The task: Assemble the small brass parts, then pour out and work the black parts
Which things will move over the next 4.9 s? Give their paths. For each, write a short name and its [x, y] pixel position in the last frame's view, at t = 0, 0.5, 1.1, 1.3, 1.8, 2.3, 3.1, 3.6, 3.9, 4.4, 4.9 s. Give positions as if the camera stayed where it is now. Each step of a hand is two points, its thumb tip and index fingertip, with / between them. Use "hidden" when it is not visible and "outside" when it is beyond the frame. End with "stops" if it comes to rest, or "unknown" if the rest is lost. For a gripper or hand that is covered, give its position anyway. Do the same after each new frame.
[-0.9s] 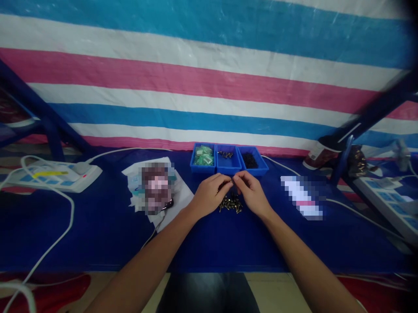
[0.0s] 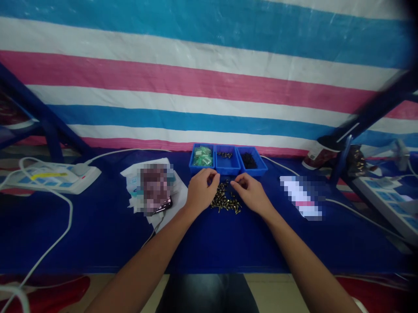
small brass part: hidden hidden [229, 188] [229, 187] [229, 182] [232, 182] [232, 178] [232, 165] hidden hidden hidden
left hand: [219, 175]/[218, 178] [222, 183]/[223, 183] [229, 183]/[229, 189] [227, 183]/[227, 192] [228, 182]/[230, 184] [229, 184]/[229, 185] [221, 174]/[223, 174] [220, 174]/[222, 174] [217, 175]/[218, 173] [222, 182]/[223, 181] [222, 182]/[224, 181]
right hand: [232, 183]/[235, 183] [231, 192]/[231, 193] [228, 188]/[230, 189] [228, 188]/[228, 188] [232, 185]/[227, 183] [235, 179]/[235, 189] [235, 178]/[233, 181] [236, 177]/[236, 171] [229, 187]/[229, 183] [239, 185]/[238, 183] [239, 185]/[242, 186]

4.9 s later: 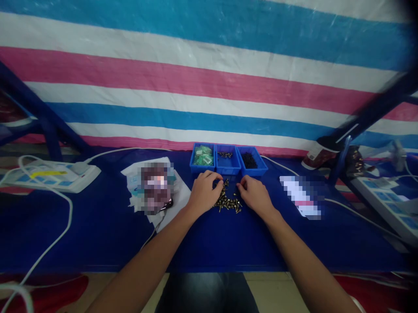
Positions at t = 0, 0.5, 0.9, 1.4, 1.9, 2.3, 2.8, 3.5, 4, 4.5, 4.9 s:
small brass part: hidden hidden hidden hidden hidden hidden hidden hidden [232, 190] [235, 182] [235, 182]
left hand: [222, 181]/[224, 181] [223, 182]/[224, 181] [227, 184]/[228, 183] [229, 183]/[231, 183] [229, 182]/[230, 185] [226, 180]/[227, 182] [227, 179]/[225, 182] [219, 177]/[220, 179] [221, 178]/[223, 181] [229, 184]/[230, 183] [232, 187]/[234, 181]
right hand: [239, 184]/[242, 186] [242, 186]/[239, 185] [236, 183]/[232, 183] [233, 181]/[230, 182] [233, 181]/[231, 187] [233, 179]/[232, 189] [234, 178]/[232, 182] [235, 189]/[235, 188] [233, 189]/[233, 191] [236, 180]/[236, 181] [235, 183]/[236, 182]

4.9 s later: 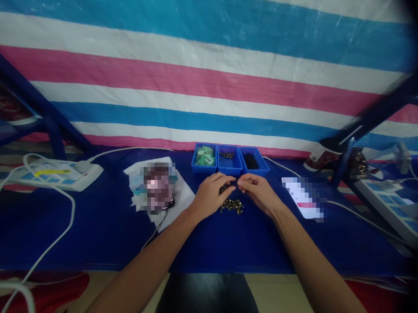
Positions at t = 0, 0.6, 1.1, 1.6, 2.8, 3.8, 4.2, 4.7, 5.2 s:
left hand: [234, 188]/[236, 182] [234, 186]/[234, 186] [231, 186]/[232, 184] [231, 186]/[231, 186] [221, 185]/[225, 181] [225, 185]/[227, 181] [233, 186]/[232, 183] [228, 182]/[229, 184] [219, 172]/[220, 177]
right hand: [237, 184]/[238, 183] [236, 184]/[235, 183] [234, 184]/[233, 186] [234, 184]/[232, 188] [233, 186]/[226, 182] [236, 183]/[235, 182] [234, 182]/[235, 185] [233, 184]/[230, 184] [237, 178]/[249, 161]

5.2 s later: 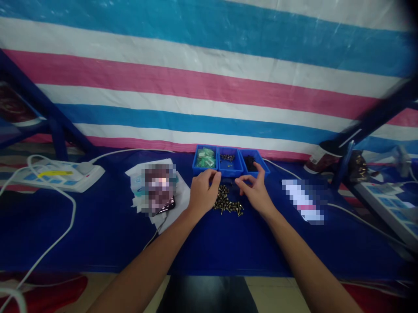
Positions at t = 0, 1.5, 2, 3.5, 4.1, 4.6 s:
left hand: [220, 173]/[220, 179] [230, 184]/[231, 187] [232, 185]/[233, 187] [219, 174]/[220, 175] stops
right hand: [237, 180]/[250, 163] [232, 187]/[232, 184] [232, 188]/[229, 185] [235, 203]/[245, 205] [233, 198]/[241, 200] [233, 196]/[238, 198]

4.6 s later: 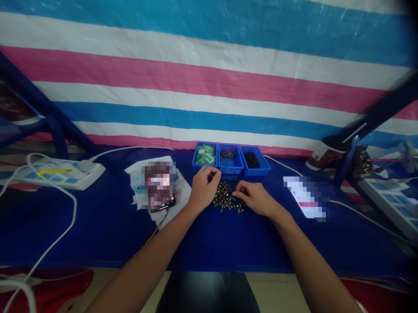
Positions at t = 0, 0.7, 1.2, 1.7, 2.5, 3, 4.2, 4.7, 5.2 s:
small brass part: [233, 194] [236, 181] [232, 179] [232, 181] [234, 181] hidden hidden hidden hidden
left hand: [219, 172]/[221, 176] [236, 190]/[236, 187] [230, 182]/[232, 180] [230, 184]/[234, 181] [233, 186]/[235, 184] [217, 174]/[222, 175] [234, 186]/[233, 185] [233, 184]/[231, 184] [233, 182]/[233, 186]
right hand: [234, 193]/[238, 195] [238, 180]/[235, 176] [235, 183]/[231, 178] [235, 183]/[233, 182] [236, 179]/[235, 193] [242, 182]/[242, 181] [234, 183]/[232, 187] [236, 181]/[231, 176] [236, 185]/[235, 185]

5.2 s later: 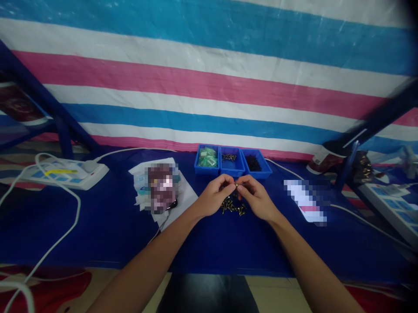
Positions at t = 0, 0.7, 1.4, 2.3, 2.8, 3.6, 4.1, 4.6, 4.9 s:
left hand: [235, 185]/[234, 189] [221, 173]/[222, 176] [226, 180]/[228, 180] [235, 188]/[236, 187] [234, 188]/[236, 187] [233, 187]/[235, 185] [221, 174]/[221, 177] [222, 178]/[224, 178] [223, 179]/[224, 179]
right hand: [237, 187]/[236, 187] [235, 189]/[235, 186] [237, 188]/[234, 185] [236, 184]/[237, 192] [236, 185]/[234, 190] [237, 185]/[235, 185] [240, 180]/[249, 166] [239, 206]/[240, 208] [239, 202]/[240, 206]

